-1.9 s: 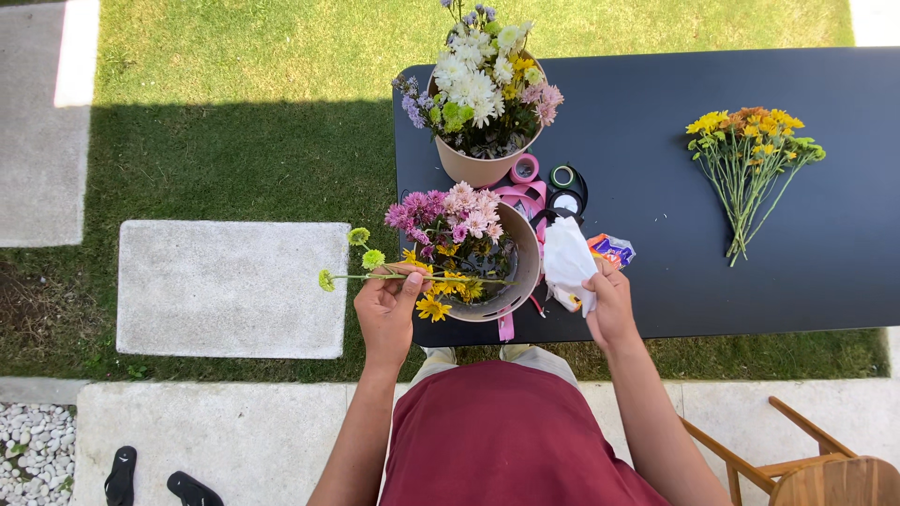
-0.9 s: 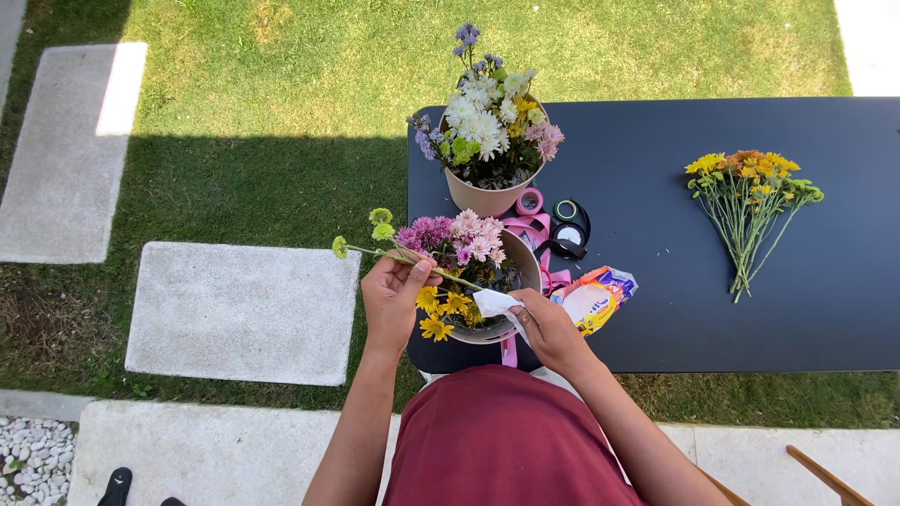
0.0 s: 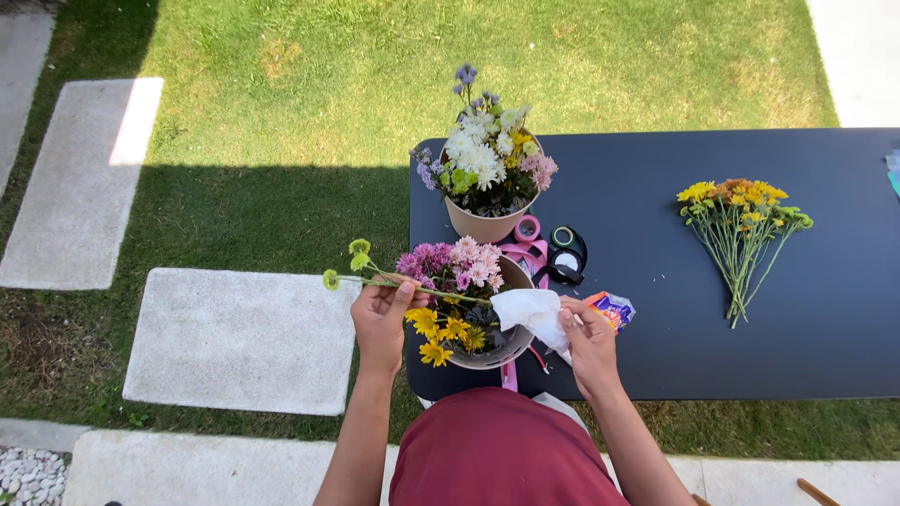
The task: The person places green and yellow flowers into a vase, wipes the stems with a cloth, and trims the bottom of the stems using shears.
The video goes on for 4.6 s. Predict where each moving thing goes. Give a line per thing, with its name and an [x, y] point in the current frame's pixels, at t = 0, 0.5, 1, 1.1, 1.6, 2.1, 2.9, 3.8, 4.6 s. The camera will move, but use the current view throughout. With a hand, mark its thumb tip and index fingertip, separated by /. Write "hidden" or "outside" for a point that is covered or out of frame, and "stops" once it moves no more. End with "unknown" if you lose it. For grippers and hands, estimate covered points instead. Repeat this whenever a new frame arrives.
green button flower stem: [382, 280] [405, 296] [398, 293] [401, 294] [369, 283] [364, 293] [353, 282] [375, 293] [343, 272]
white cloth wipe: [532, 313] [542, 330] [527, 355] [529, 358] [554, 350] [519, 379] stops
red-handled shears: [540, 357] hidden hidden hidden hidden hidden hidden [554, 308] [517, 316]
left hand: [407, 284]/[409, 283] [421, 296]/[423, 296] [410, 293]/[414, 293] [417, 297]/[424, 293] [443, 302]/[450, 303] [446, 314]/[461, 318] [442, 317]/[448, 319] [451, 312]/[455, 311] [438, 277]/[438, 275]
right hand: [568, 310]/[559, 310] [555, 311]/[550, 310] [517, 324]/[507, 332] [521, 328]/[513, 336] [553, 320]/[549, 306] [545, 356]/[547, 337] [527, 350]/[528, 356] [559, 304]/[549, 310] [524, 312]/[510, 296]

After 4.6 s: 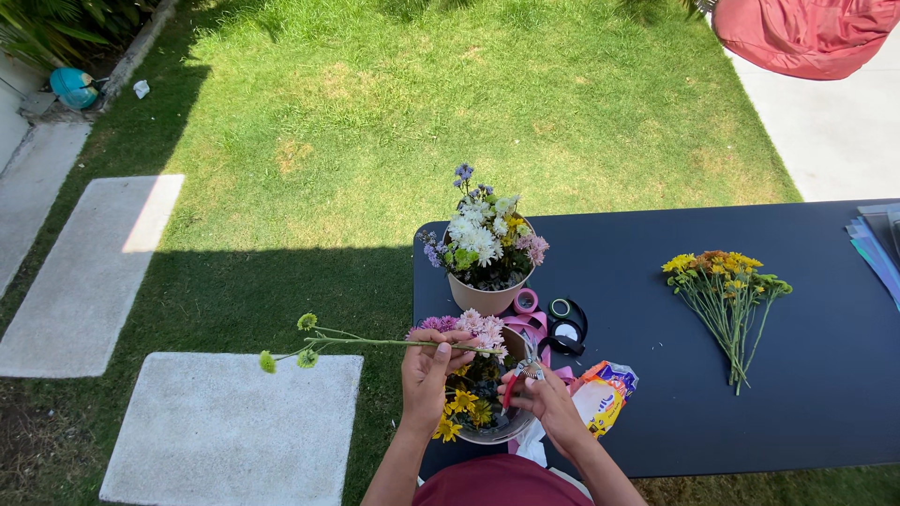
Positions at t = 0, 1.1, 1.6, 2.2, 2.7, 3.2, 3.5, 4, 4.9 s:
green button flower stem: [359, 342] [360, 352] [359, 357] [363, 370] [372, 381] [374, 390] [381, 393] [374, 384] [524, 375]
red-handled shears: [520, 382] [512, 381] [502, 387] [495, 394] [492, 398] [498, 403] [503, 407] [553, 409] [523, 415]
left hand: [446, 345]/[445, 343] [443, 366]/[444, 365] [453, 355]/[453, 355] [458, 365]/[459, 363] [465, 372]/[468, 368] [468, 377]/[471, 375] [471, 378]/[473, 376] [463, 375]/[467, 376] [563, 440]/[561, 444]
right hand: [527, 379]/[512, 364] [496, 380]/[491, 376] [506, 393]/[486, 384] [506, 398]/[480, 390] [503, 403]/[476, 394] [503, 403]/[487, 405] [505, 404]/[492, 413] [566, 413]/[545, 405] [563, 420]/[561, 410]

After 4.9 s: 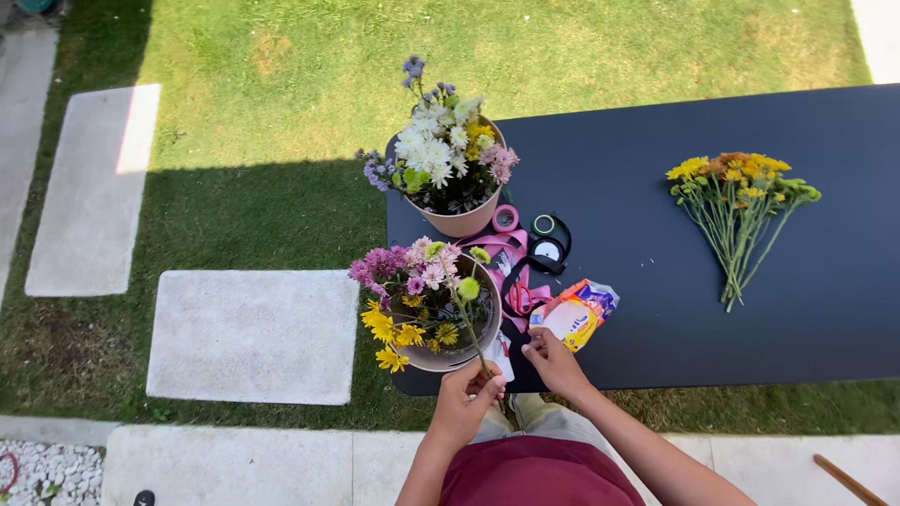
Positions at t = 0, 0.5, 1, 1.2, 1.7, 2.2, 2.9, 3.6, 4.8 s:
green button flower stem: [468, 312] [654, 330] [737, 281] [763, 279] [766, 208] hidden hidden hidden hidden
left hand: [502, 377]/[501, 380] [606, 401]/[602, 401] [739, 346]/[739, 350] [776, 326]/[778, 329] [752, 251]/[750, 254] [747, 248]/[745, 246] [726, 251]/[720, 252] [711, 305]/[709, 315] [439, 360]/[443, 384]
right hand: [524, 346]/[526, 335] [657, 338]/[647, 314] [742, 307]/[725, 292] [767, 303]/[754, 295] [778, 216]/[770, 205] [751, 225]/[761, 217] [773, 254]/[774, 244] [797, 260]/[812, 244] [431, 346]/[419, 316]

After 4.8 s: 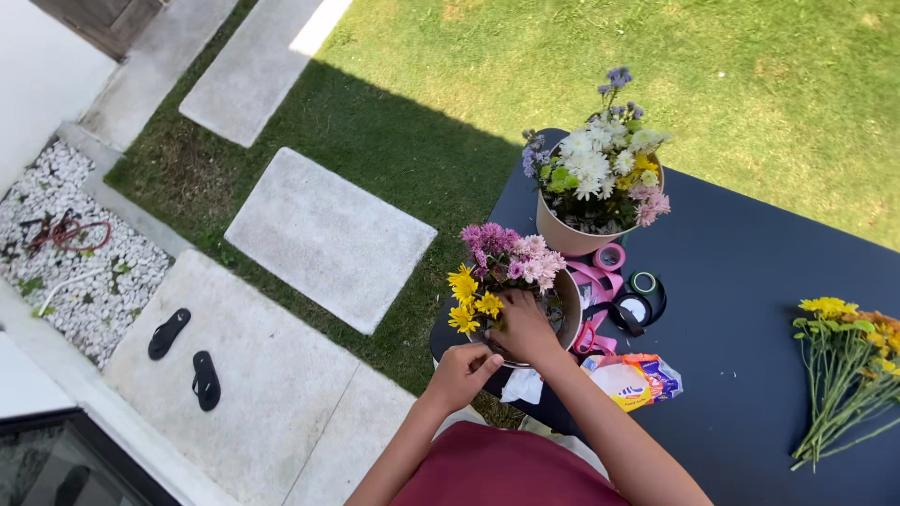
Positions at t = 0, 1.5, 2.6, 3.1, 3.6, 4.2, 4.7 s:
white cloth wipe: [522, 385] [522, 385] [522, 385] [522, 385] [522, 385] [530, 377] [592, 369]
yellow daisy stem: [471, 299] [543, 310] [583, 369] [506, 294] [454, 291] [426, 280] [418, 264]
left hand: [500, 351]/[490, 372] [521, 335]/[526, 304] [487, 324]/[496, 309] [511, 330]/[520, 317] [493, 310]/[491, 303] stops
right hand: [491, 333]/[493, 302] [522, 328]/[529, 312] [537, 340]/[550, 323] [495, 323]/[505, 309] [543, 373]/[555, 384] [547, 374]/[548, 376] [609, 375]/[614, 363]

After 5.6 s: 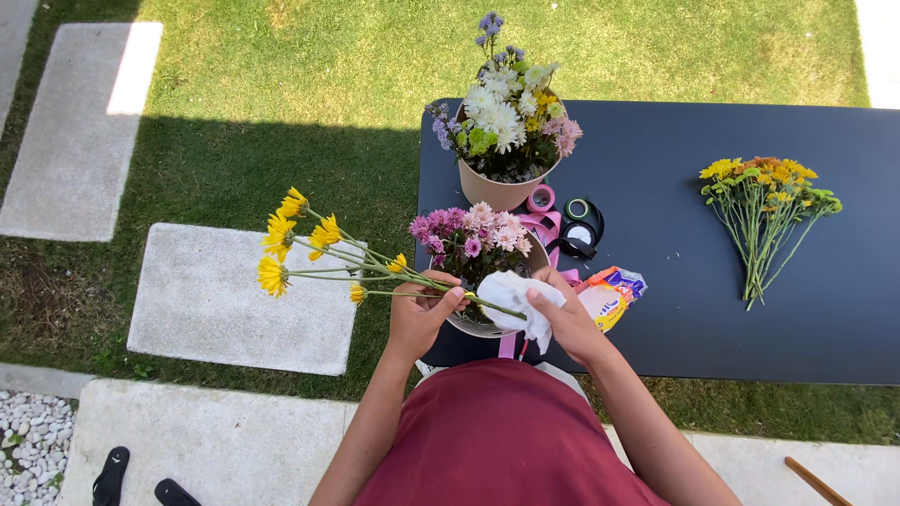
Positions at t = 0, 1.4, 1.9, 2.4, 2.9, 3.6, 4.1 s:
white cloth wipe: [517, 304] [525, 332] [526, 306] [528, 326] [502, 318] [553, 321] [557, 323]
yellow daisy stem: [359, 267] [420, 193] [368, 227] [381, 225] [364, 229] [337, 270] [329, 265]
left hand: [460, 290]/[461, 284] [486, 287]/[484, 287] [479, 274]/[479, 273] [478, 275]/[477, 274] [480, 281]/[473, 281] [448, 290]/[443, 291] [441, 288]/[435, 287]
right hand: [530, 289]/[528, 291] [511, 305]/[503, 304] [529, 289]/[515, 285] [526, 288]/[519, 325] [505, 305]/[487, 296] [548, 336]/[565, 312] [526, 334]/[539, 321]

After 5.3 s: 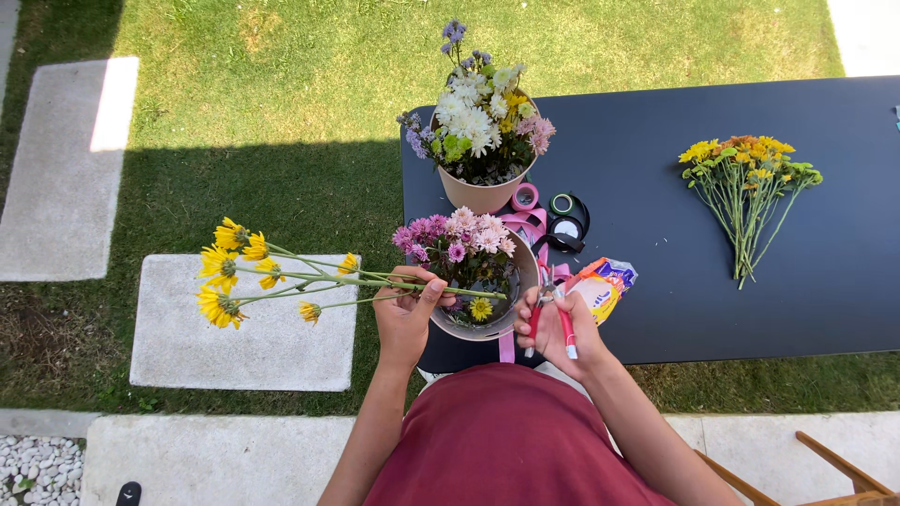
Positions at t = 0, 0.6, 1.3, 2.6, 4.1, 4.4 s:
red-handled shears: [550, 315] [515, 342] [495, 330] [550, 323] [625, 283] hidden
yellow daisy stem: [309, 278] [284, 307] [291, 317] [308, 290] [718, 253] [751, 202]
left hand: [439, 280]/[434, 280] [422, 289]/[417, 290] [430, 298]/[425, 300] [428, 294]/[423, 294] [687, 321]/[684, 320] [737, 277]/[728, 276]
right hand: [555, 298]/[531, 299] [512, 356]/[485, 345] [489, 346]/[475, 338] [526, 335]/[541, 327] [712, 311]/[736, 272] [773, 289]/[777, 270]

